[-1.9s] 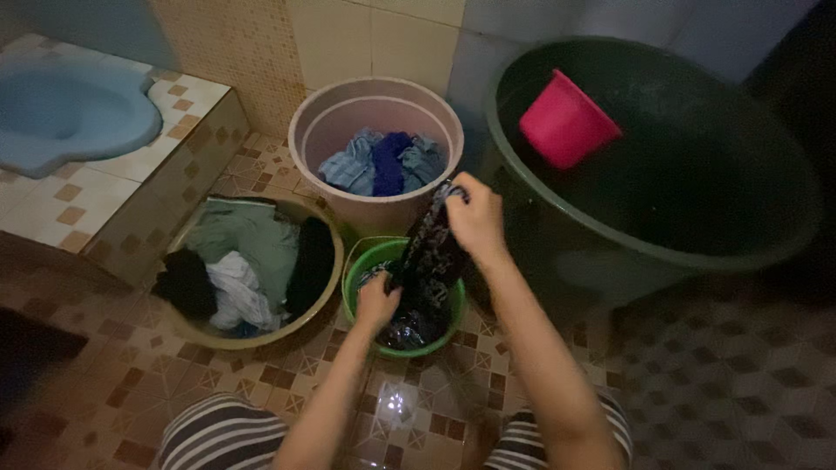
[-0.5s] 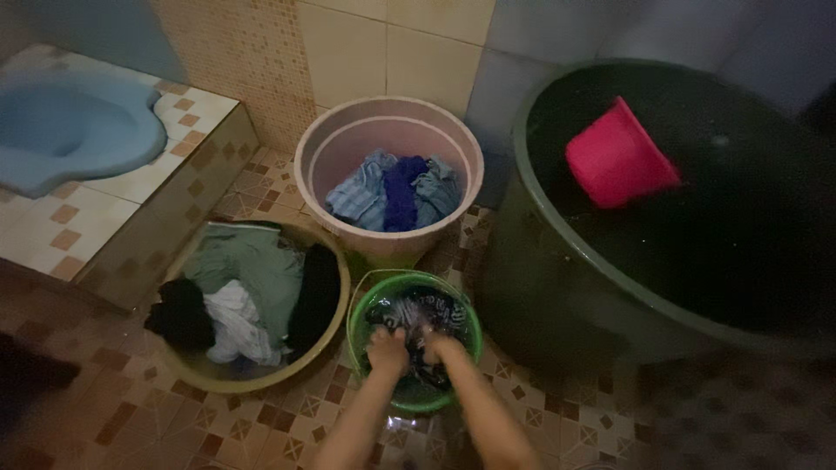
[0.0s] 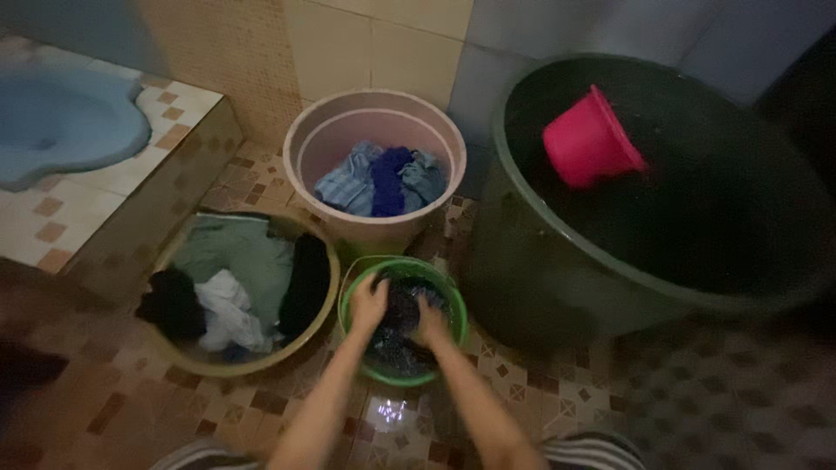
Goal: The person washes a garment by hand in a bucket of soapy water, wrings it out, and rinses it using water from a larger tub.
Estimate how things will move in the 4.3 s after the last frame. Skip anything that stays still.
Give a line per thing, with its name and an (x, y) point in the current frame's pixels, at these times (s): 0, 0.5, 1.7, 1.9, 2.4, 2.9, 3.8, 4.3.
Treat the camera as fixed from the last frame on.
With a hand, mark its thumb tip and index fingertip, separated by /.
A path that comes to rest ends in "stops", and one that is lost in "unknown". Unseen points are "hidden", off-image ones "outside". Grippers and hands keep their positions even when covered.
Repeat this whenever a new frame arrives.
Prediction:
dark garment with white pattern: (402, 321) (401, 308) (427, 302) (414, 306) (386, 295) (405, 306) (413, 309) (404, 304)
left hand: (386, 278)/(378, 270) (382, 265)/(362, 240) (397, 313)/(393, 298) (357, 292)/(348, 283) (361, 224)/(366, 217) (393, 276)/(381, 275) (399, 257)/(407, 220) (349, 228)/(356, 221)
right hand: (408, 335)/(423, 295) (457, 243)/(451, 225) (472, 240)/(475, 242) (452, 257)/(464, 257) (410, 341)/(402, 301) (426, 261)/(428, 247) (447, 235)/(444, 231) (436, 259)/(425, 257)

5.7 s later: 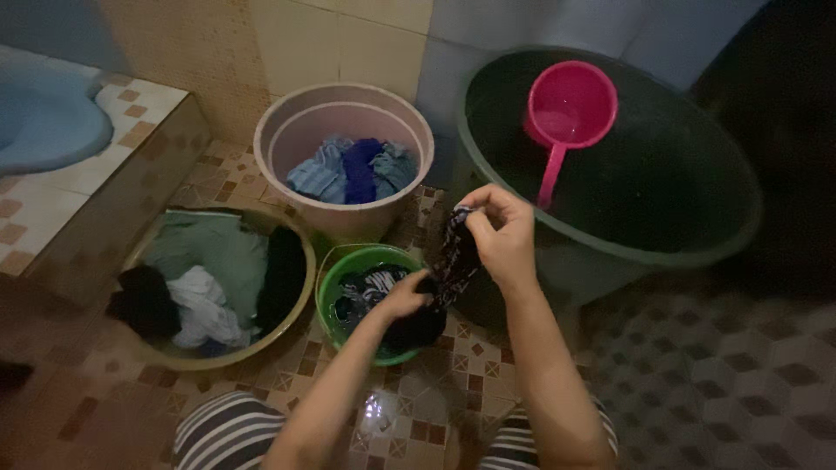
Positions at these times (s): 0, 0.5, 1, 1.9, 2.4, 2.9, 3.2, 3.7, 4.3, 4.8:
dark garment with white pattern: (431, 298) (446, 278) (404, 260) (384, 295) (379, 296) (386, 299) (400, 278) (398, 267) (396, 291) (398, 211)
left hand: (431, 295)/(428, 272) (418, 292)/(409, 284) (386, 213)/(397, 217) (368, 311)/(362, 297) (376, 320)/(360, 301) (356, 284)/(349, 264) (389, 277)/(371, 238) (404, 309)/(369, 263) (380, 256)/(382, 238) (368, 155)/(363, 115)
right hand: (473, 214)/(464, 211) (558, 202)/(551, 195) (435, 260)/(433, 214) (392, 323)/(395, 296) (381, 320)/(383, 320) (426, 234)/(427, 224) (428, 191)/(438, 177) (452, 177)/(461, 176) (420, 286)/(424, 273) (361, 314)/(399, 258)

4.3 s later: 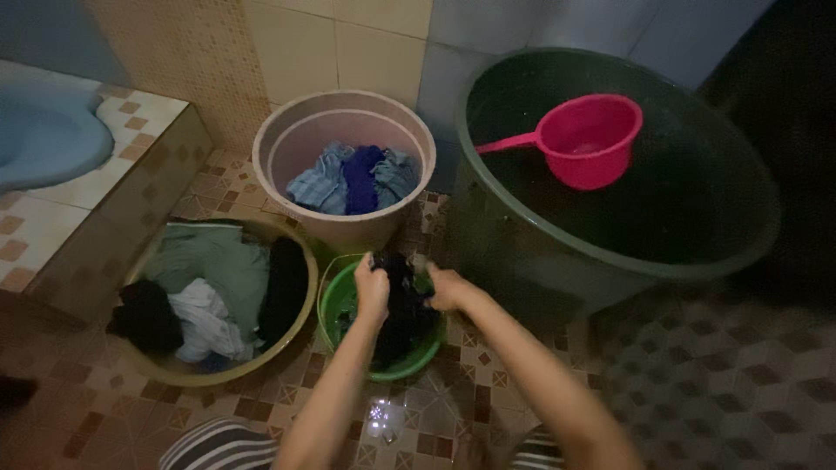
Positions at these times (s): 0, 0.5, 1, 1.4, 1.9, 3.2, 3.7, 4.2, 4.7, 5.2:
dark garment with white pattern: (400, 307) (400, 228) (361, 276) (379, 292) (379, 318) (395, 283) (390, 310) (393, 311) (378, 327) (381, 285)
left hand: (383, 273)/(385, 253) (365, 178)/(358, 137) (301, 223)/(287, 183) (339, 293)/(344, 255) (387, 365)/(358, 309) (399, 314)/(384, 272) (365, 282)/(368, 275) (382, 335)/(377, 293) (389, 315)/(389, 309) (361, 235)/(396, 239)
right hand: (425, 301)/(429, 287) (364, 331)/(403, 272) (394, 266)/(400, 238) (398, 263)/(394, 238) (394, 324)/(395, 295) (404, 267)/(405, 243) (404, 286)/(405, 251) (399, 324)/(403, 294) (388, 308)/(395, 294) (405, 251)/(409, 236)

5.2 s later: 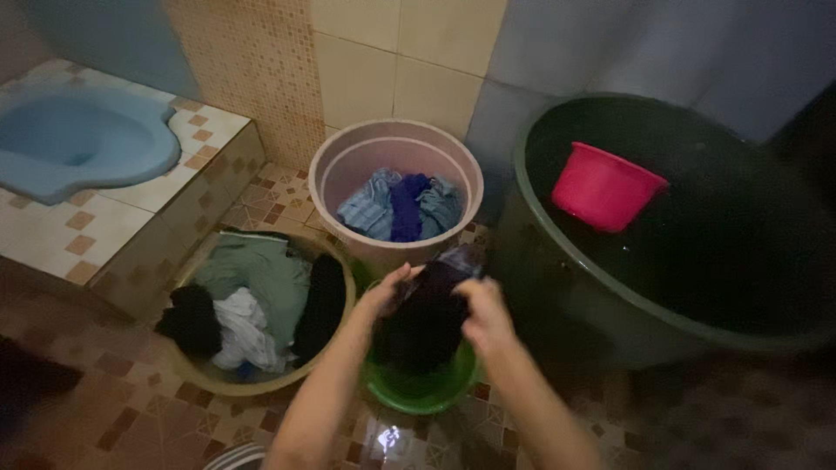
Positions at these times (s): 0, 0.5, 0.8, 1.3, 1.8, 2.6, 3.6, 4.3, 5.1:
dark garment with white pattern: (423, 316) (421, 307) (433, 316) (431, 314) (401, 286) (422, 276) (382, 280) (380, 296) (373, 269)
left hand: (407, 263)/(438, 270) (426, 287)/(435, 287) (432, 298)/(453, 302) (456, 309)/(431, 290) (420, 268)/(397, 271) (437, 272)/(432, 249) (463, 306)/(454, 278) (453, 288)/(447, 278) (406, 275)/(400, 260)
right hand: (452, 285)/(457, 270) (436, 232)/(435, 237) (455, 253)/(434, 240) (410, 273)/(418, 261) (392, 341)/(442, 284) (421, 313)/(423, 290) (411, 276)/(426, 243) (425, 321)/(424, 281) (404, 274)/(417, 236)

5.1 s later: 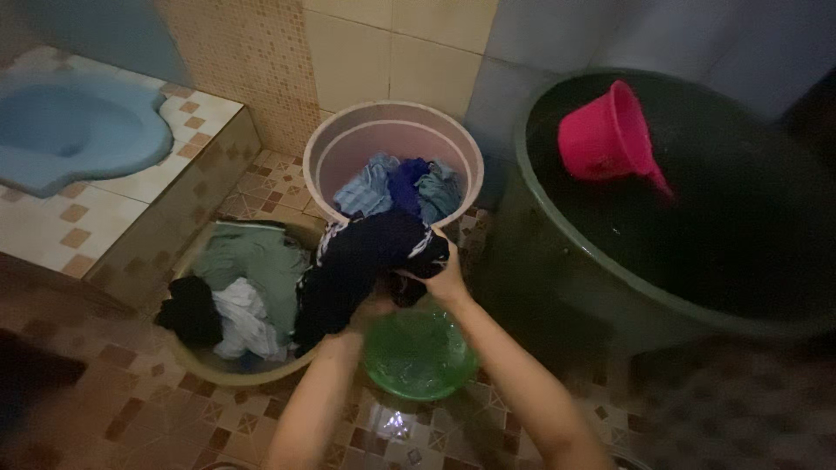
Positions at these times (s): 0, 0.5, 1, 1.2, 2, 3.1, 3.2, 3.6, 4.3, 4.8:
dark garment with white pattern: (366, 258) (366, 263) (356, 264) (355, 252) (419, 165) stops
plain black garment: (281, 317) (281, 317) (281, 317) (281, 317) (281, 317) (146, 272) (22, 278) (91, 341) (397, 347) (391, 292)
left hand: (400, 265)/(393, 248) (396, 257)/(386, 237) (407, 282)/(403, 267) (409, 286)/(396, 267) (383, 292)/(368, 290) (313, 260)/(314, 263) (315, 238)/(304, 231) (256, 240)/(262, 217) (390, 331)/(390, 303) (363, 297)/(358, 266)
right hand: (397, 263)/(410, 224) (405, 277)/(406, 260) (387, 271)/(404, 243) (397, 253)/(410, 235) (421, 199)/(445, 188) (353, 307)/(361, 296) (342, 307)/(357, 283) (350, 253)/(352, 239) (428, 337)/(437, 309) (407, 360)/(413, 345)

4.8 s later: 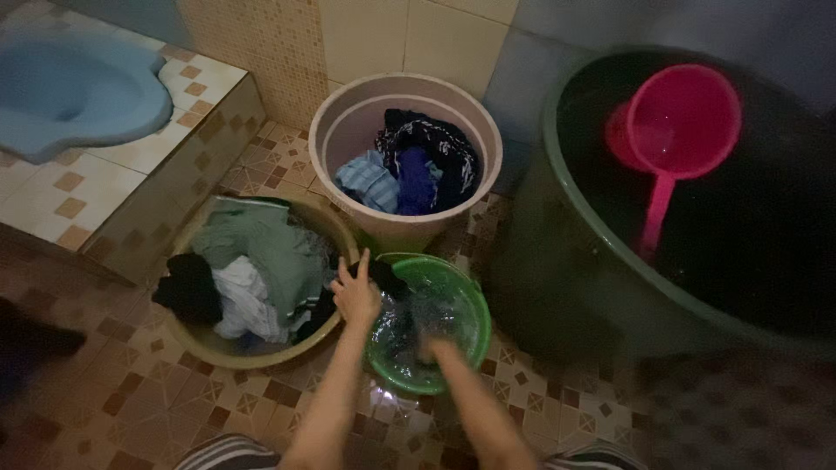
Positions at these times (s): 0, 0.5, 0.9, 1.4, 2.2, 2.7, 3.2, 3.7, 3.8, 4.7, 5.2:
plain black garment: (398, 300) (409, 315) (408, 316) (409, 322) (433, 330) (429, 328) (425, 319) (431, 338) (432, 341) (421, 317) (423, 327)
left hand: (365, 285)/(361, 252) (377, 278)/(367, 264) (386, 269)/(379, 257) (382, 261)/(373, 245) (426, 294)/(398, 280) (416, 344)/(401, 336) (419, 311)/(409, 305) (448, 306)/(444, 302) (449, 308)/(444, 306) (411, 338)/(413, 321) (376, 322)/(398, 303)
right hand: (407, 349)/(414, 333) (434, 329)/(447, 308) (428, 319)/(434, 282) (413, 332)/(421, 310) (464, 265)/(458, 274) (444, 305)/(459, 301) (426, 351)/(427, 337) (429, 294)/(419, 279) (426, 305)/(418, 306) (434, 325)/(433, 315) (462, 306)/(456, 305)

